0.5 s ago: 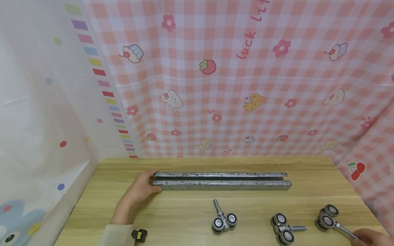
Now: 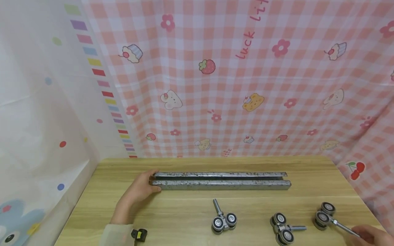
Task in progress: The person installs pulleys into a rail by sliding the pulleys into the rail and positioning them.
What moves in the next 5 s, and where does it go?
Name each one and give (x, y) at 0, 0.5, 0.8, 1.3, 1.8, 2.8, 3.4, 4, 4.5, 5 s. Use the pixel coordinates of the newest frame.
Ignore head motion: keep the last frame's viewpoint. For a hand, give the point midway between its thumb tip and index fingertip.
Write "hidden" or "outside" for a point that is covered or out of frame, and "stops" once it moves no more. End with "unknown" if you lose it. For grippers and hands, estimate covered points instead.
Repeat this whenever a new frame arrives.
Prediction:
four-wheel metal pulley with bolt: hidden (320, 213) (315, 211) (313, 210) (313, 210) (317, 202) (320, 195) (319, 190) (313, 185) (308, 183)

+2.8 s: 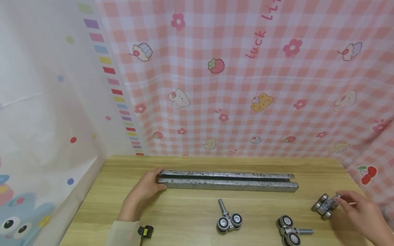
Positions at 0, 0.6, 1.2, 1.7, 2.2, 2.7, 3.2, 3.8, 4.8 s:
four-wheel metal pulley with bolt: (325, 206) (329, 199) (328, 194) (322, 189) (316, 186) (311, 184) (307, 183) (305, 183) (301, 181)
right hand: (330, 192) (334, 186) (330, 179) (324, 175) (317, 174) (311, 172) (307, 171) (303, 170) (298, 170)

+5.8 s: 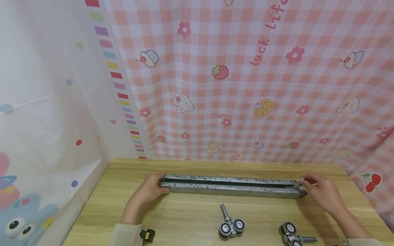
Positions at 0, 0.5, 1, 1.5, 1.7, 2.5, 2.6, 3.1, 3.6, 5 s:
four-wheel metal pulley with bolt: (297, 187) (294, 186) (291, 186) (287, 186) (285, 186) (279, 185) (278, 185) (274, 185) (269, 185) (260, 184)
right hand: (294, 176) (291, 177) (287, 177) (283, 176) (282, 176) (276, 176) (275, 176) (270, 176) (266, 177) (257, 175)

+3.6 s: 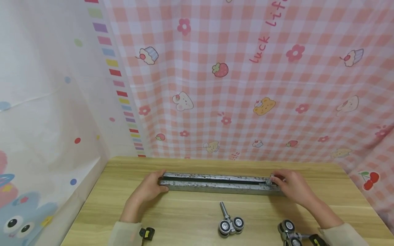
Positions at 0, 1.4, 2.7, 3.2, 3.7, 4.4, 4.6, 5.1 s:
four-wheel metal pulley with bolt: (268, 183) (260, 182) (251, 182) (246, 182) (242, 181) (235, 181) (233, 181) (229, 181)
right hand: (265, 175) (256, 174) (248, 173) (243, 173) (239, 173) (233, 173) (230, 173) (226, 172)

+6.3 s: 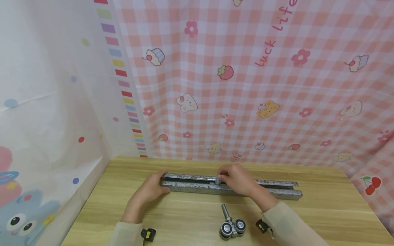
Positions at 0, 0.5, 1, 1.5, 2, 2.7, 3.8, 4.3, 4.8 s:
four-wheel metal pulley with bolt: (218, 182) (214, 182) (211, 182) (206, 182) (202, 181) (196, 181) (189, 181) stops
right hand: (215, 173) (211, 173) (208, 173) (203, 173) (199, 173) (192, 172) (186, 173) (185, 173) (192, 174)

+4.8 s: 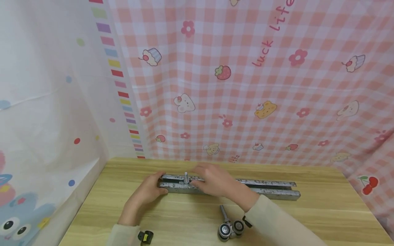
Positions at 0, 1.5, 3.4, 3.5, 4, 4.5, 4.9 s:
four-wheel metal pulley with bolt: (303, 240) (303, 240) (292, 239) (291, 238) (288, 238) (284, 237) (280, 237)
right hand: (190, 175) (286, 201) (301, 235) (301, 234) (301, 232) (295, 229) (286, 230)

